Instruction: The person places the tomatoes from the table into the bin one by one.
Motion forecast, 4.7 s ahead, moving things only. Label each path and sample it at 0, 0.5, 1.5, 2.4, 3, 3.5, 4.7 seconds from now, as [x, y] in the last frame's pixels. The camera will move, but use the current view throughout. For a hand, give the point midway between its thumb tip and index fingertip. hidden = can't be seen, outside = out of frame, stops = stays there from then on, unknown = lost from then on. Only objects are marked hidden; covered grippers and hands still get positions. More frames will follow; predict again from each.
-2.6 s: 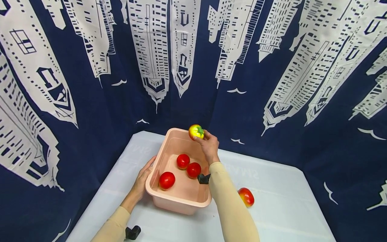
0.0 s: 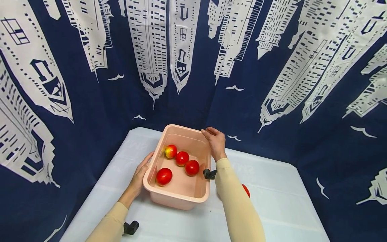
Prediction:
red-yellow tomato with green stem: [246, 191] [246, 191] [246, 191] [246, 191] [245, 192] [243, 192] [236, 164]
right hand: [209, 129] [224, 136] [246, 165] [246, 184] [249, 190] [248, 190] [243, 162]

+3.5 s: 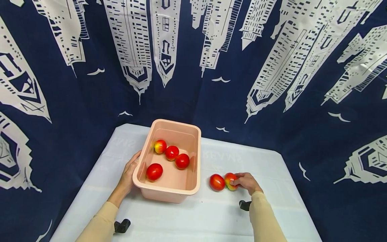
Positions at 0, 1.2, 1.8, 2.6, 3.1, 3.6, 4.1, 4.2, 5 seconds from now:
red-yellow tomato with green stem: [232, 182] [224, 155] [220, 140] [198, 132] [185, 134] [171, 134] [159, 162] stops
right hand: [237, 180] [231, 153] [227, 139] [204, 130] [189, 132] [175, 133] [179, 135] [181, 134] [210, 135]

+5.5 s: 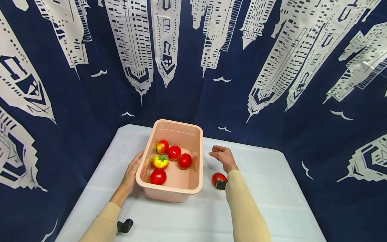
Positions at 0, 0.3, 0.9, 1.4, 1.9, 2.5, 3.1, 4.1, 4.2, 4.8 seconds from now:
red tomato: [219, 180] [219, 180] [219, 180] [222, 180] [221, 174] [219, 162] [220, 148] [203, 137] [203, 137] [200, 136]
left hand: [147, 155] [149, 155] [149, 155] [149, 155] [148, 156] [148, 156] [148, 155] [158, 138] [158, 142] [155, 148]
right hand: [215, 149] [222, 161] [225, 173] [226, 177] [227, 172] [225, 159] [225, 145] [208, 132] [207, 132] [202, 132]

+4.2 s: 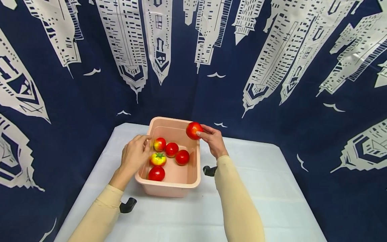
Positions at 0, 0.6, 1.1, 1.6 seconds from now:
red tomato: [194, 131] [189, 131] [183, 131] [181, 133]
left hand: [154, 140] [151, 146] [148, 147] [149, 143]
right hand: [203, 128] [197, 128] [191, 129] [189, 131]

